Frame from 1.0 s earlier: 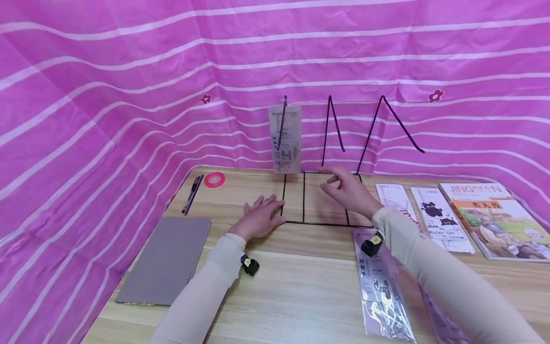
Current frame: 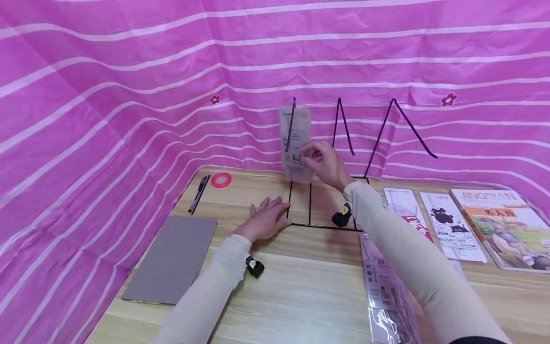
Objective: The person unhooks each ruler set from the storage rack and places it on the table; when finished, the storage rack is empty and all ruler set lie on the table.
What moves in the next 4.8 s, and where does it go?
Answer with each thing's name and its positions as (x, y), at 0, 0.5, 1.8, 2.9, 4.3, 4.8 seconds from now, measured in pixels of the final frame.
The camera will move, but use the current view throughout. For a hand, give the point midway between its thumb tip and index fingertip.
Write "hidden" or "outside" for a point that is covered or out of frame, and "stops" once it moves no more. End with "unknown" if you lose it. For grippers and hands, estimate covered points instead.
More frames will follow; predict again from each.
ruler set in clear plastic packet: (297, 144) (310, 146) (324, 169) (327, 186) (373, 224) (371, 258)
right hand: (300, 156) (319, 146) (338, 161) (343, 179) (382, 213) (377, 247)

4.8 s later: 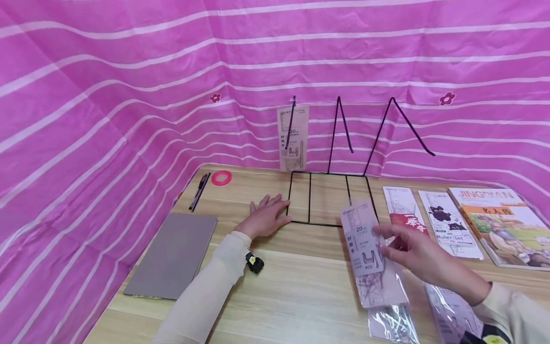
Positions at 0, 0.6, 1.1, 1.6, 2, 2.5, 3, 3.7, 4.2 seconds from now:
ruler set in clear plastic packet: (370, 254) (346, 275) (334, 283) stops
right hand: (375, 243) (352, 266) (339, 277) (373, 221) (368, 218) stops

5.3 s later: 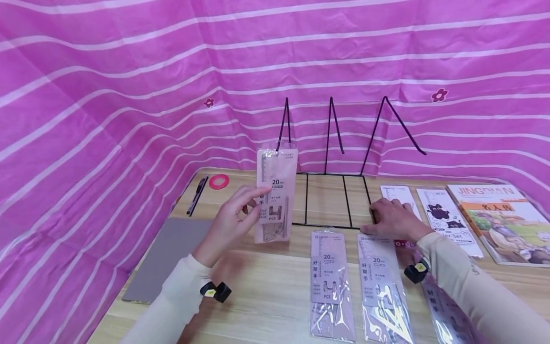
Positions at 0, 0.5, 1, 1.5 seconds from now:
pink ruler set in clear plastic packet: (276, 195) (276, 215) (273, 245) (279, 274)
left hand: (262, 198) (261, 221) (263, 245) (271, 268)

